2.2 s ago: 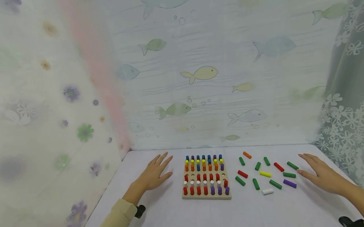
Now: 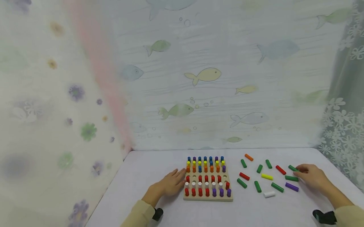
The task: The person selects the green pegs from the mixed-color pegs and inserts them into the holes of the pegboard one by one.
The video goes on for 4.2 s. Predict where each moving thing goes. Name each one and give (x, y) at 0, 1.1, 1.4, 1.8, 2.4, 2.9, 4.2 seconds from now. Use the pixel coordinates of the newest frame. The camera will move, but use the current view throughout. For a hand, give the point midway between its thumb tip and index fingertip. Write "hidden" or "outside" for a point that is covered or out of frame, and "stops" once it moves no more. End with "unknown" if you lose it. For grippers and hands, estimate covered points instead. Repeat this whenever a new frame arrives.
green peg: (293, 169) (288, 166) (286, 165) (280, 164) (274, 165) (269, 166) (250, 171)

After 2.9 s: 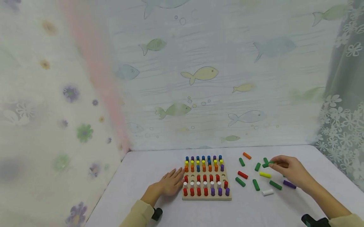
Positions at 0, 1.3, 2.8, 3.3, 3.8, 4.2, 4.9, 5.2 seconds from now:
green peg: (267, 165) (248, 170) (232, 165) (224, 167) (218, 169) (215, 171) (207, 172) (204, 172)
right hand: (267, 164) (248, 167) (231, 163) (222, 165) (216, 168) (213, 170) (204, 170) (202, 169)

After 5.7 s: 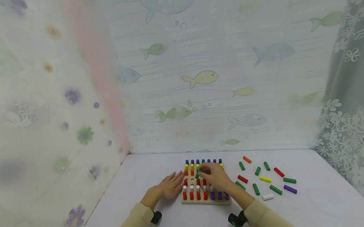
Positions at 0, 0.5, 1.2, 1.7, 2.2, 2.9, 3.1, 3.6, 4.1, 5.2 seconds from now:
green peg: (198, 174) (192, 174) (188, 176) stops
right hand: (196, 172) (190, 172) (185, 174) (185, 175) (184, 176) (184, 175) (184, 176) (183, 176) (184, 176) (204, 176)

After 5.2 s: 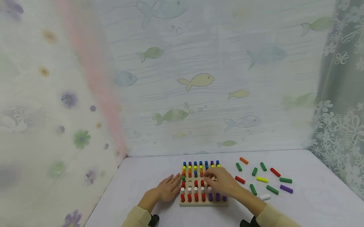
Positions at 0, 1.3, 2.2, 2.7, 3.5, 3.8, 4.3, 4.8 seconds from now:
right hand: (201, 178) (235, 174) (274, 168) (283, 175) (285, 182) (284, 183) (284, 183) (283, 179)

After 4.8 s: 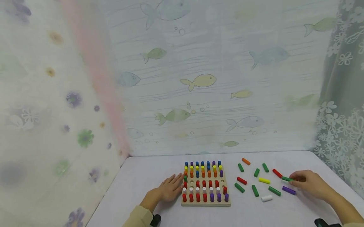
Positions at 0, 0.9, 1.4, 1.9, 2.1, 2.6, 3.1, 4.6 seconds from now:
green peg: (287, 179) (282, 176) (277, 175) (271, 174) (268, 172) (263, 172) (257, 172) (236, 174)
right hand: (286, 180) (278, 177) (272, 175) (267, 173) (265, 172) (260, 172) (254, 172) (233, 173)

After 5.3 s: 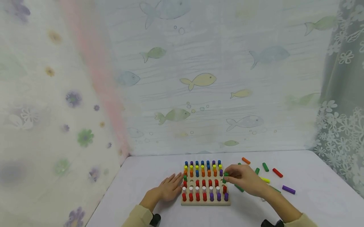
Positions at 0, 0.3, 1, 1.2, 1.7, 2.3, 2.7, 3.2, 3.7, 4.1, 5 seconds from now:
green peg: (225, 178) (222, 179) (212, 177) (209, 177) (203, 176) (197, 176) (195, 177) (193, 178) stops
right hand: (222, 177) (218, 178) (209, 177) (206, 176) (199, 175) (195, 173) (192, 174) (190, 176) (189, 177) (188, 177) (197, 174)

